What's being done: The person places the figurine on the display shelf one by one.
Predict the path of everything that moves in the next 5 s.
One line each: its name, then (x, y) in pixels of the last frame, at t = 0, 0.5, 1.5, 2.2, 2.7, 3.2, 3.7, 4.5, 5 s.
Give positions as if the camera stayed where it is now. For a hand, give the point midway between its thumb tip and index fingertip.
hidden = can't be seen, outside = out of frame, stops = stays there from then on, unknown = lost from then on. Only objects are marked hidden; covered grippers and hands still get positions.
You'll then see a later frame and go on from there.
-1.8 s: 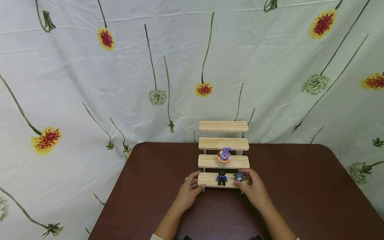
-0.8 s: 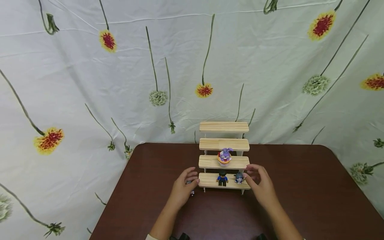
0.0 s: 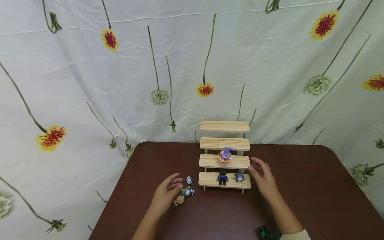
small pinkish-tan figurine: (179, 199) (179, 199) (180, 199) (182, 200) (181, 200) (177, 195) (179, 186) (187, 173) (191, 165)
left hand: (174, 178) (173, 189) (175, 197) (175, 199) (175, 200) (172, 194) (173, 184) (181, 171) (184, 164)

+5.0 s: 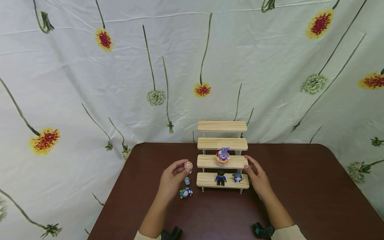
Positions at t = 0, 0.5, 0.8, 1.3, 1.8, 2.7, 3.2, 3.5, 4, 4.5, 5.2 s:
small pinkish-tan figurine: (188, 166) (192, 156) (196, 151) (199, 145) (202, 143) (204, 141) stops
left hand: (182, 165) (185, 154) (189, 150) (192, 143) (195, 142) (197, 139) (198, 139) (198, 140) (197, 140) (191, 139) (183, 152)

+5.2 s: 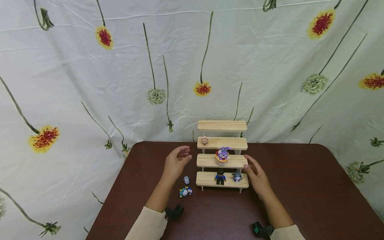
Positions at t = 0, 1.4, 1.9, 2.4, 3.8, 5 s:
blue figurine with green and yellow headpiece: (185, 192) (185, 192) (185, 192) (185, 192) (182, 192) (178, 175)
left hand: (183, 151) (175, 186) (178, 193) (177, 192) (176, 191) (172, 172)

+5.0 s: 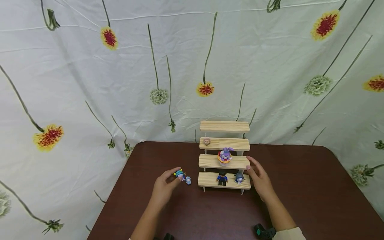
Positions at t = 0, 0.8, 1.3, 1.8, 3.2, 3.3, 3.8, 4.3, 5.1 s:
blue figurine with green and yellow headpiece: (180, 175) (184, 159) (189, 147) (197, 136) (206, 123) stops
left hand: (174, 172) (178, 157) (182, 146) (190, 133) (198, 121) stops

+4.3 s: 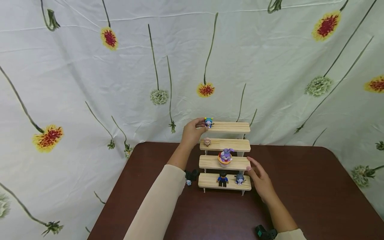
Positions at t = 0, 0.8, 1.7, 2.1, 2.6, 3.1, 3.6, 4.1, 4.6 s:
left hand: (199, 123) (199, 123) (188, 125) (184, 137) (181, 155) (180, 170) (183, 178) (184, 181) (184, 176)

